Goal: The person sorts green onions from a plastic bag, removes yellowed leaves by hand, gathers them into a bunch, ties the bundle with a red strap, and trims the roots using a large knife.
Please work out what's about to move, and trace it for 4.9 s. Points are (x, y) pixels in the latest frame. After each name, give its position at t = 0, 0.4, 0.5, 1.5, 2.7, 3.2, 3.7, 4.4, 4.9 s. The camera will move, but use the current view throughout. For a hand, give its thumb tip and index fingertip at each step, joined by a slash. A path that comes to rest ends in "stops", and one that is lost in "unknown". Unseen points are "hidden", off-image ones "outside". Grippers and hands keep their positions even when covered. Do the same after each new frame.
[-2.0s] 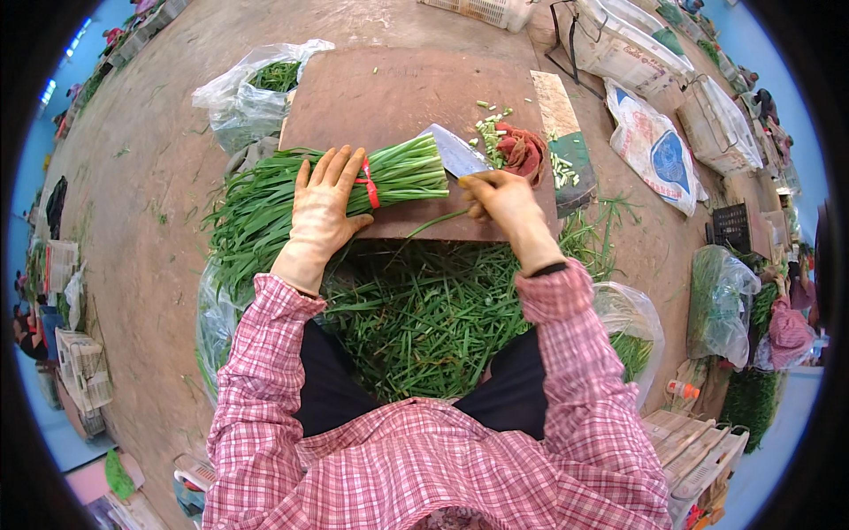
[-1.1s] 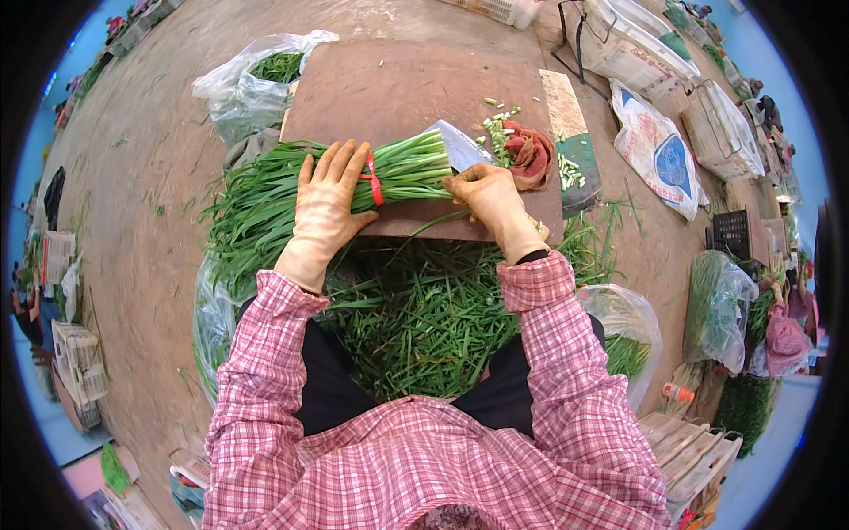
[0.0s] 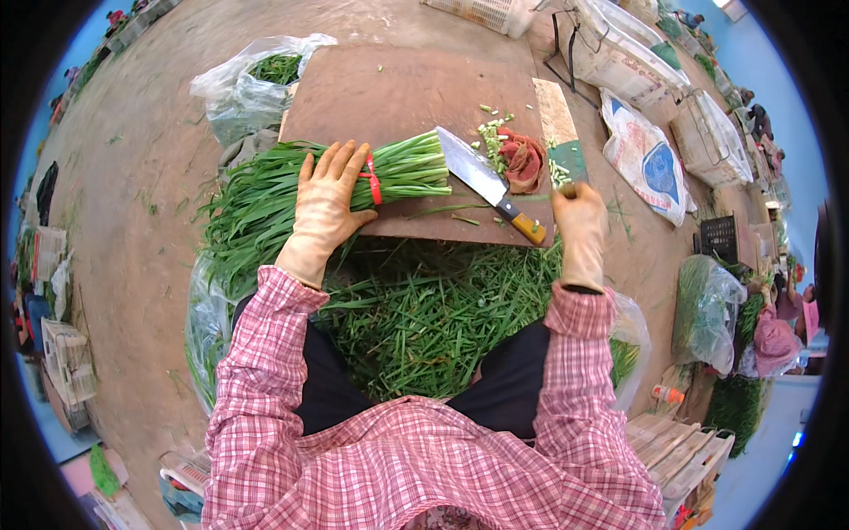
green onion bundle tied with red strap: (332, 185) (312, 184) (313, 188) (364, 176) (363, 190) (361, 190) (369, 180) (350, 191) (177, 403)
left hand: (367, 214)/(366, 145) (358, 245)/(353, 190) (361, 266)/(352, 223) (396, 241)/(417, 240) (370, 253)/(404, 245) (379, 266)/(399, 245) (430, 281)/(401, 233) (387, 227)/(403, 223) (229, 461)/(234, 428)
right hand: (547, 190)/(554, 188) (420, 191)/(398, 130) (421, 195)/(412, 151) (452, 249)/(465, 239) (461, 359)/(464, 340) (454, 327)/(453, 320) (424, 268)/(440, 265) (432, 274)/(441, 242) (449, 274)/(453, 271)

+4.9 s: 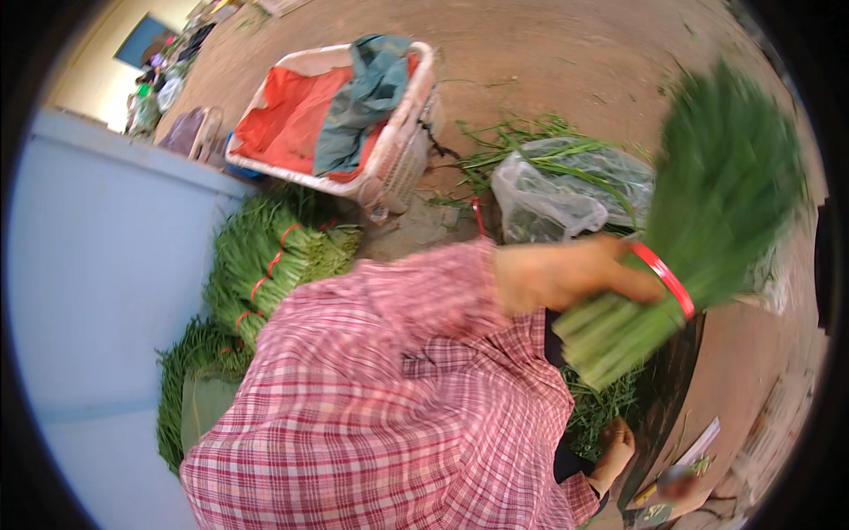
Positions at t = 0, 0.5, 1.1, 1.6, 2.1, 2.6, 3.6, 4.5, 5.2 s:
green onion bundle tied with red strap: (696, 232) (161, 167) (280, 220) hidden hidden hidden hidden hidden hidden
large knife with wooden handle: (683, 461) (683, 461) (683, 461) (674, 446) (653, 506) (690, 466) (657, 495) stops
red and brown rag: (678, 485) (678, 485) (678, 485) (678, 485) (678, 485) (651, 477) (683, 486) stops
red strap: hidden hidden hidden hidden hidden hidden hidden (496, 468) (653, 469)
left hand: (655, 291)/(659, 290) (168, 184)/(186, 166) (272, 221)/(272, 217) (342, 103)/(337, 91) (682, 444)/(706, 447) (655, 459)/(666, 461) (669, 487)/(676, 481) outside (637, 511)/(629, 512)
right hand: (620, 421)/(616, 421) (605, 414)/(603, 416) (592, 439)/(590, 441) (642, 470)/(651, 474) (644, 505)/(655, 507) (664, 492)/(673, 485) (441, 472)/(441, 465) (477, 448)/(469, 443) outside

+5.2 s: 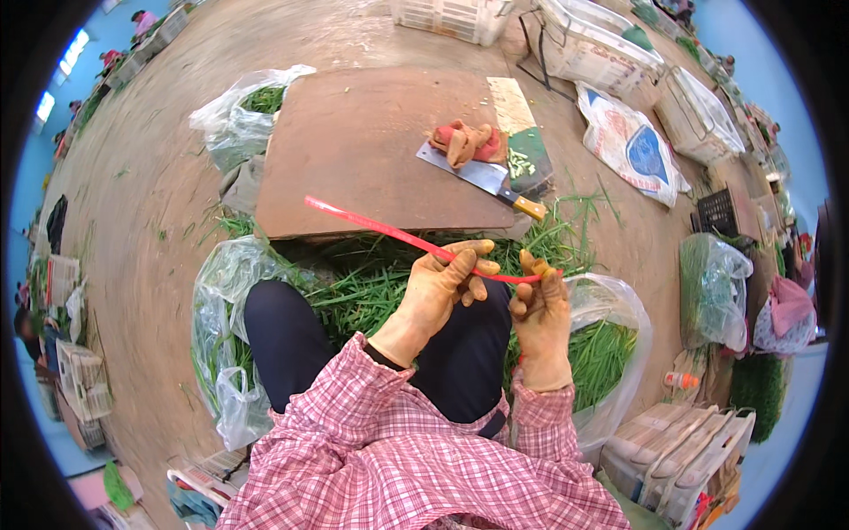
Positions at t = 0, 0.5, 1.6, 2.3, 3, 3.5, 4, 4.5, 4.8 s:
red strap: (418, 242) (402, 226) (388, 148) stops
loose bunch of green onions: hidden hidden hidden (586, 363) (588, 361) (611, 373) (619, 382) (659, 399) (665, 404)
left hand: (465, 250)/(483, 245) (306, 199)/(321, 183) (376, 167)/(376, 141) (585, 363)/(594, 349) (594, 366)/(599, 354) (609, 367)/(615, 358) (595, 344)/(590, 342) (588, 349)/(597, 337) (599, 388)/(632, 390)
right hand: (558, 268)/(538, 263) (534, 211)/(522, 200) (523, 306)/(522, 297) (608, 344)/(620, 342) (594, 347)/(602, 345) (595, 379)/(615, 368) (615, 398)/(631, 387) (693, 408)/(699, 405) (693, 406)/(699, 401)

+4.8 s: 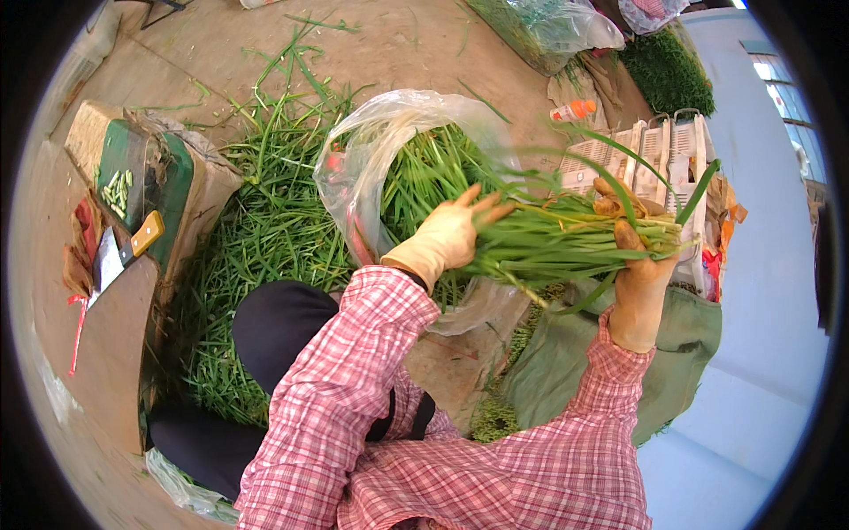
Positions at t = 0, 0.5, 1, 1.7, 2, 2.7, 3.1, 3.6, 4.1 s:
loose bunch of green onions: (564, 236) (595, 189) (558, 201) (558, 240) (564, 242) (548, 227) (457, 355) (369, 277) hidden
left hand: (464, 237)/(508, 205) (433, 183)/(435, 159) (472, 200)/(474, 183) (487, 250)/(504, 225) (188, 160)/(242, 128) (370, 260)/(401, 240) (412, 304)/(492, 297) (437, 327)/(436, 236) unknown
right hand: (619, 221)/(624, 191) (674, 155)/(680, 143) (650, 147)/(651, 136) (638, 169)/(641, 155) (598, 181)/(598, 168) (547, 190)/(574, 142) (429, 457)/(416, 462) (484, 361)/(499, 280) unknown

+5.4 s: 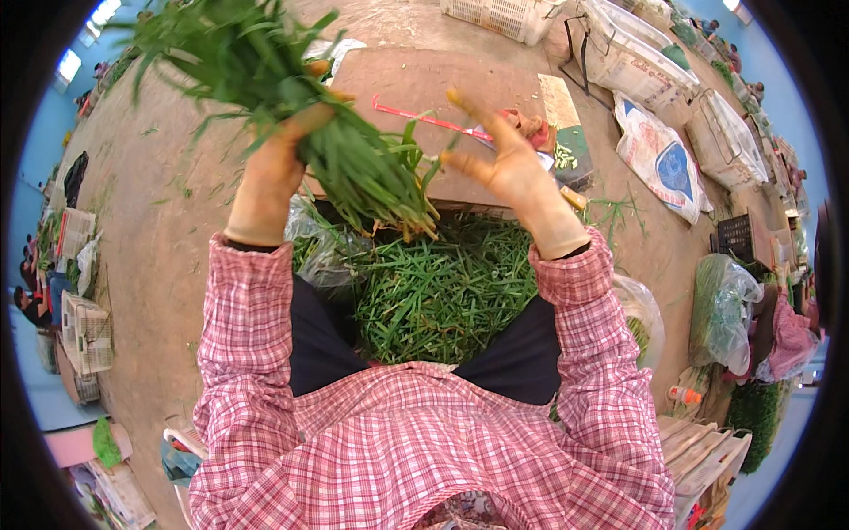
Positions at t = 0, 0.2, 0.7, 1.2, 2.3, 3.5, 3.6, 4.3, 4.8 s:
loose bunch of green onions: (312, 119) (275, 176) (260, 213) (258, 212) (273, 182) (287, 183) (294, 179) (310, 176) (301, 178)
left hand: (331, 108)/(328, 71) (265, 164)/(261, 128) (229, 200)/(220, 171) (223, 201)/(214, 174) (244, 162)/(247, 150) (251, 161)/(258, 150) (257, 159)/(264, 149) (276, 154)/(284, 141) (262, 158)/(272, 146)
right hand: (436, 168)/(450, 101) (413, 250)/(413, 227) (417, 237)/(435, 185) (448, 227)/(451, 231) (445, 225)/(442, 234) (477, 220)/(477, 213) (440, 230)/(447, 219) (433, 208)/(429, 198) (425, 216)/(419, 211)

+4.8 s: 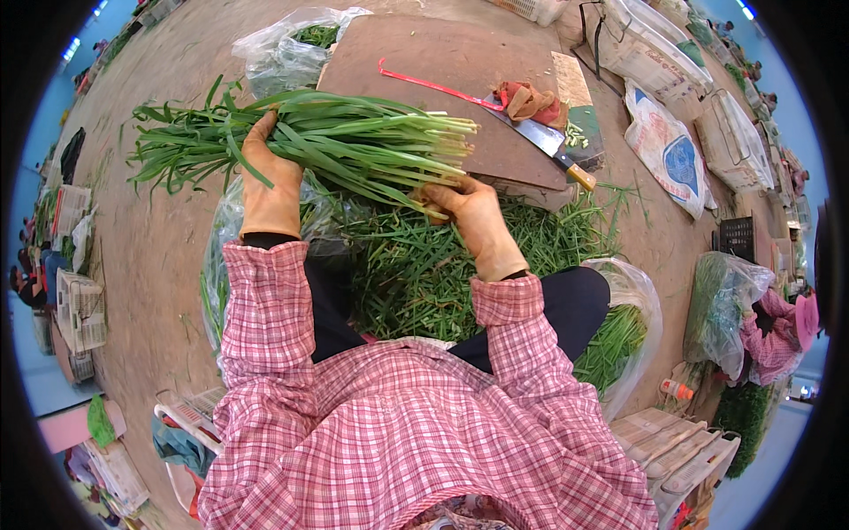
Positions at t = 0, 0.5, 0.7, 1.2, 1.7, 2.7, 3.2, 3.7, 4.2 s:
loose bunch of green onions: (308, 136) (286, 141) (306, 137) (291, 174) (285, 180) (288, 183) (294, 193) (280, 162) (292, 153)
left hand: (267, 115)/(278, 104) (248, 125)/(257, 112) (257, 116)/(266, 104) (224, 161)/(220, 142) (236, 175)/(222, 141) (232, 180)/(219, 142) (221, 177)/(215, 147) (232, 149)/(232, 136) (253, 140)/(255, 128)
right hand: (435, 183)/(429, 178) (478, 191)/(473, 190) (441, 176)/(448, 165) (430, 198)/(431, 191) (389, 188)/(412, 205) (396, 190)/(402, 171) (410, 208)/(404, 202) (491, 216)/(488, 209) (440, 165)/(437, 167)

